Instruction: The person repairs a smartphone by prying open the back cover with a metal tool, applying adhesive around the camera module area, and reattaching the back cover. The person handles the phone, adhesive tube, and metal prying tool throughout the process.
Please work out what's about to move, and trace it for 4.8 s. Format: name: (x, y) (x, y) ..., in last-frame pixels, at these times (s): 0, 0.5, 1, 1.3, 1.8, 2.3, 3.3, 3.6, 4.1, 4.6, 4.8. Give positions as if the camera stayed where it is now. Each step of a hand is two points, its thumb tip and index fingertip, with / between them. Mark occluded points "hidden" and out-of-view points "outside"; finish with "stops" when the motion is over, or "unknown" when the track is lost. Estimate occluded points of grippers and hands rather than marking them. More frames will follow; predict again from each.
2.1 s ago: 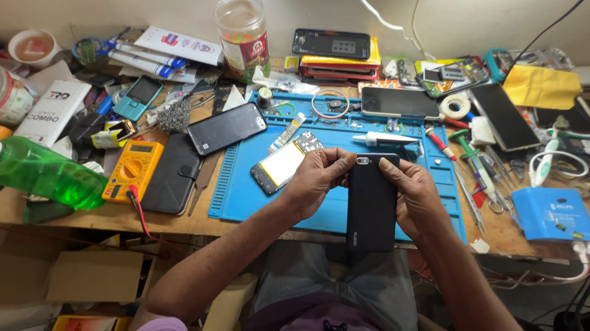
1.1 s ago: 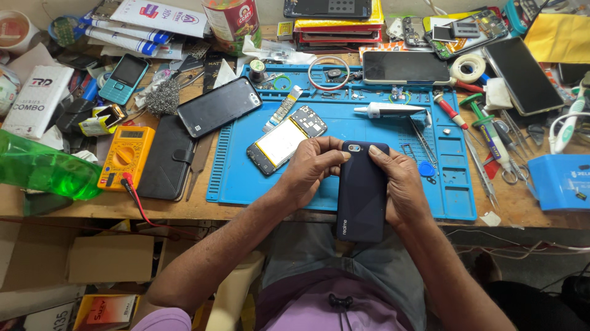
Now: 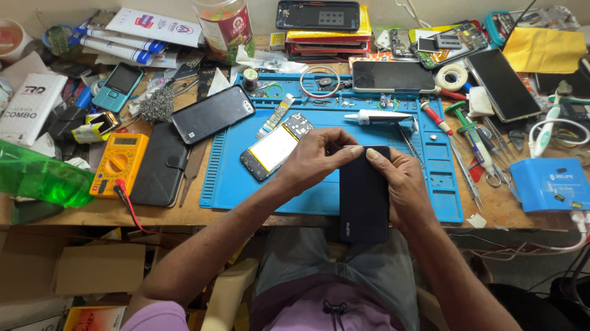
dark blue Realme phone back cover: (364, 194) (365, 197) (388, 167) (376, 163) (396, 161) (376, 162) (331, 164) (262, 168) (254, 176) (297, 207) (323, 203)
left hand: (358, 149)/(356, 152) (348, 128)/(349, 146) (338, 164)/(354, 156) (330, 167)/(344, 157) (263, 172)/(243, 136) (295, 168)/(281, 133) (268, 156)/(299, 149) (197, 181)/(254, 142) (213, 170)/(259, 147) (272, 178)/(312, 179) (303, 194)/(313, 190)
right hand: (373, 153)/(361, 155) (372, 155)/(364, 156) (365, 198)/(349, 173) (374, 193)/(358, 175) (397, 201)/(382, 178) (374, 190)/(359, 178) (377, 167)/(374, 146) (327, 170)/(321, 150) (269, 188)/(258, 162) (306, 162)/(296, 143) (347, 172)/(340, 154)

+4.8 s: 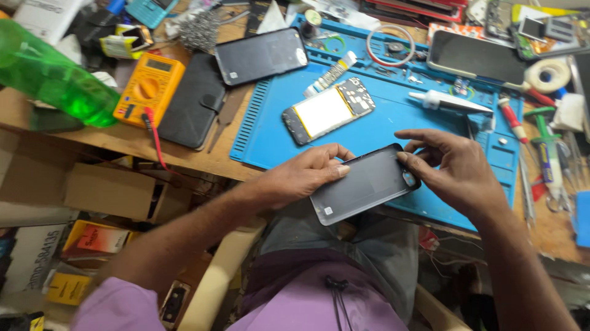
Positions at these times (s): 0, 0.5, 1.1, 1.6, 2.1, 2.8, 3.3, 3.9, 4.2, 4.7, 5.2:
dark blue Realme phone back cover: (365, 184) (370, 196) (368, 198) (376, 194) (391, 180) (383, 185) (383, 184) (384, 186) stops
left hand: (347, 169)/(355, 167) (363, 172)/(358, 184) (360, 173)/(355, 184) (363, 174)/(359, 182) (385, 163)/(377, 171) (377, 167)/(366, 175) (380, 166)/(367, 175) (380, 166)/(367, 175) (382, 169)/(371, 177) (380, 169)/(369, 179) (382, 170)/(368, 173)
right hand: (402, 156)/(399, 134) (388, 180)/(382, 172) (382, 182)/(378, 175) (392, 181)/(388, 174) (415, 176)/(409, 169) (407, 178)/(402, 173) (407, 177)/(402, 173) (406, 177)/(403, 173) (405, 177)/(401, 174) (402, 178)/(399, 175) (400, 177)/(398, 175)

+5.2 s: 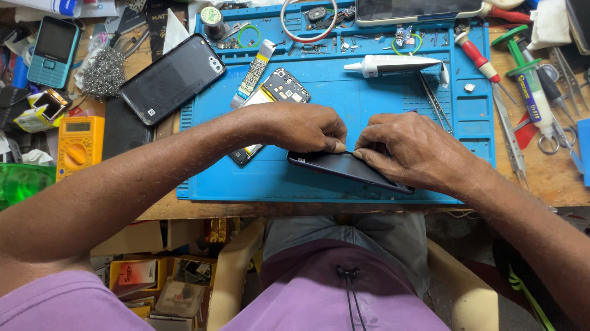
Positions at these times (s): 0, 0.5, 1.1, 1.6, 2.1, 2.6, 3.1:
dark blue Realme phone back cover: (350, 171) (351, 170) (350, 170) (340, 167) (287, 116) (198, 121) (221, 125)
left hand: (343, 150)/(334, 154) (345, 149)/(332, 151) (345, 149)/(333, 151) (335, 141)/(325, 147) (252, 114)/(273, 115) (181, 146)/(197, 123) (203, 163)/(210, 128)
right hand: (361, 156)/(361, 151) (359, 154)/(360, 149) (369, 151)/(368, 144) (380, 154)/(380, 152) (385, 119)/(378, 103) (287, 140)/(244, 101) (261, 126)/(262, 108)

